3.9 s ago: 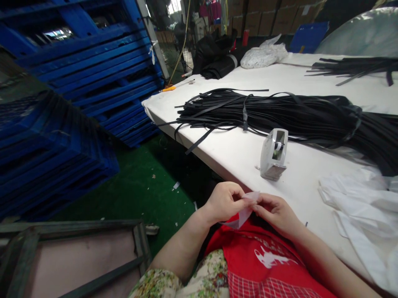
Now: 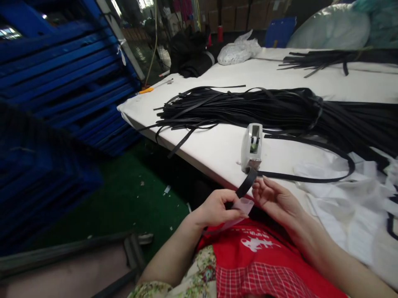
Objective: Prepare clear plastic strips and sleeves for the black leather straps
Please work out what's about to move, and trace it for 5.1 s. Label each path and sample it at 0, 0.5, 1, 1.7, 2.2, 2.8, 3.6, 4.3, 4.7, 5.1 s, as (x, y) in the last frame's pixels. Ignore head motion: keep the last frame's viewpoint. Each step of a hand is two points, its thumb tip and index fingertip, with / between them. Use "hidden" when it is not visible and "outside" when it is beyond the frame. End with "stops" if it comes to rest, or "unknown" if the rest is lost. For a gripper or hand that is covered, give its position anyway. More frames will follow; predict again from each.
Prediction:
clear plastic sleeve: (239, 211) (231, 207) (233, 206) (225, 204) (236, 195) (232, 191) (233, 189) (247, 193) (258, 186) (292, 155)
black leather strap: (274, 175) (276, 180) (270, 175) (279, 176) (265, 165) (282, 156) (280, 166) (287, 172) (309, 163) (372, 111)
left hand: (248, 217)/(240, 215) (238, 212)/(230, 210) (239, 214)/(229, 211) (232, 211)/(227, 207) (236, 188)/(237, 201) (232, 181)/(232, 195) (236, 182)/(231, 196) (246, 183)/(242, 198) (257, 177)/(251, 192) (294, 138)/(277, 162)
right hand: (258, 181)/(255, 181) (296, 168)/(278, 169) (261, 180)/(256, 186) (291, 170)/(282, 171) (248, 183)/(239, 176) (276, 155)/(260, 158) (280, 154)/(253, 158) (292, 158)/(258, 158) (331, 139)/(278, 140) outside/(355, 74)

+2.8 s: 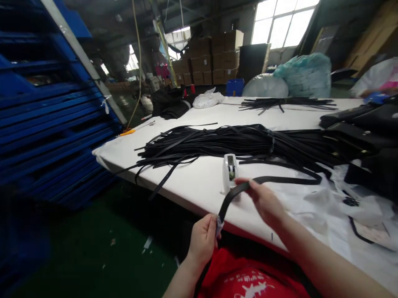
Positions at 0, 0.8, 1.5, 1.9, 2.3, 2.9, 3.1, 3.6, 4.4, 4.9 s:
clear plastic sleeve: (218, 227) (218, 224) (231, 226) (238, 216) (251, 184) (284, 141) (290, 139) (302, 112) outside outside
black leather strap: (252, 183) (252, 192) (257, 197) (268, 187) (283, 150) (307, 115) (310, 115) (307, 107) outside outside
left hand: (216, 215)/(220, 231) (219, 215)/(217, 233) (228, 215)/(228, 233) (234, 207)/(233, 223) (248, 171)/(244, 191) (279, 130)/(268, 155) (288, 123)/(276, 149) (309, 90)/(295, 124) (258, 242)/(251, 239) unknown
right hand: (246, 183)/(236, 187) (247, 182)/(230, 188) (254, 185)/(232, 188) (271, 169)/(242, 171) (297, 116)/(268, 130) (348, 60)/(284, 95) (330, 85)/(274, 108) (338, 64)/(274, 90) unknown

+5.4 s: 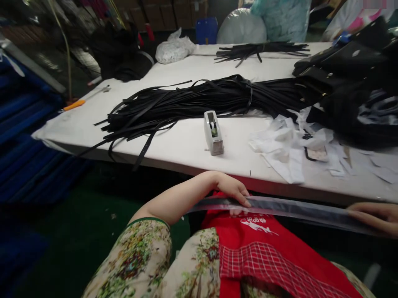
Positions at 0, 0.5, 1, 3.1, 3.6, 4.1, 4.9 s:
clear plastic sleeve: (289, 209) (269, 217) (262, 221) hidden (334, 160) (358, 159) (307, 140)
black leather strap: (289, 209) (269, 217) (263, 219) hidden (334, 160) (358, 159) (307, 140)
left hand: (254, 214)/(247, 212) (238, 226)/(232, 228) (224, 224)/(217, 232) unknown
right hand: (341, 219)/(343, 213) (308, 223)/(311, 224) (285, 215)/(288, 222) unknown

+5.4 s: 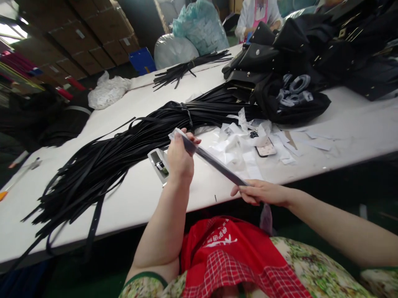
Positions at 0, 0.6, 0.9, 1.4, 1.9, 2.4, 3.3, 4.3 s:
clear plastic sleeve: (208, 159) (205, 185) (178, 169) (182, 166) (197, 193) (197, 196) (223, 226) (225, 229)
black leather strap: (208, 159) (205, 185) (178, 169) (182, 166) (197, 193) (197, 196) (223, 226) (225, 229)
left hand: (178, 133)/(191, 133) (192, 172)/(206, 201) (155, 156)/(172, 167) (195, 169)/(190, 169) (186, 182)/(199, 204) (175, 182)/(192, 186) (219, 212)/(218, 209) (232, 222)/(226, 218)
right hand: (240, 187)/(234, 194) (226, 186)/(227, 186) (222, 179)/(220, 175) (196, 181)/(198, 189) (208, 183)/(207, 179) (194, 199)/(194, 200) (224, 233)/(227, 224) (256, 175)/(257, 177)

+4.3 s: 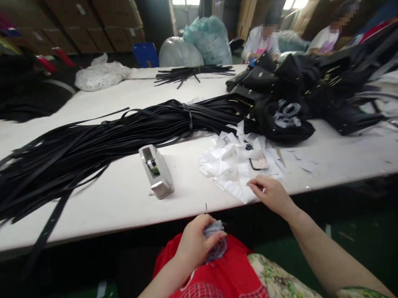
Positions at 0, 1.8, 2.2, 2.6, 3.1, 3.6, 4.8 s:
brown and white cardboard strip: (280, 157) (282, 157) (295, 147) (204, 196) stops
right hand: (252, 185)/(251, 188) (279, 157)/(284, 160) (292, 152)/(292, 154) (215, 194)/(213, 194) (213, 199)/(212, 197) (214, 198)/(212, 196) (212, 195)/(212, 194)

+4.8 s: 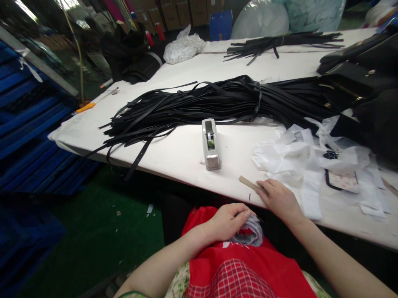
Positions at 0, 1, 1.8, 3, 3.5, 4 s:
brown and white cardboard strip: (251, 185) (258, 181) (275, 172) (253, 221) (252, 220) (250, 222)
left hand: (250, 213)/(256, 218) (250, 214)/(255, 218) (251, 209)/(253, 217) (251, 213)/(257, 220) (258, 225)/(260, 230) (259, 224)/(256, 231)
right hand: (258, 189)/(257, 187) (263, 182)/(265, 185) (282, 181)/(273, 175) (255, 227)/(249, 226) (254, 207)/(256, 217) (251, 212)/(252, 218)

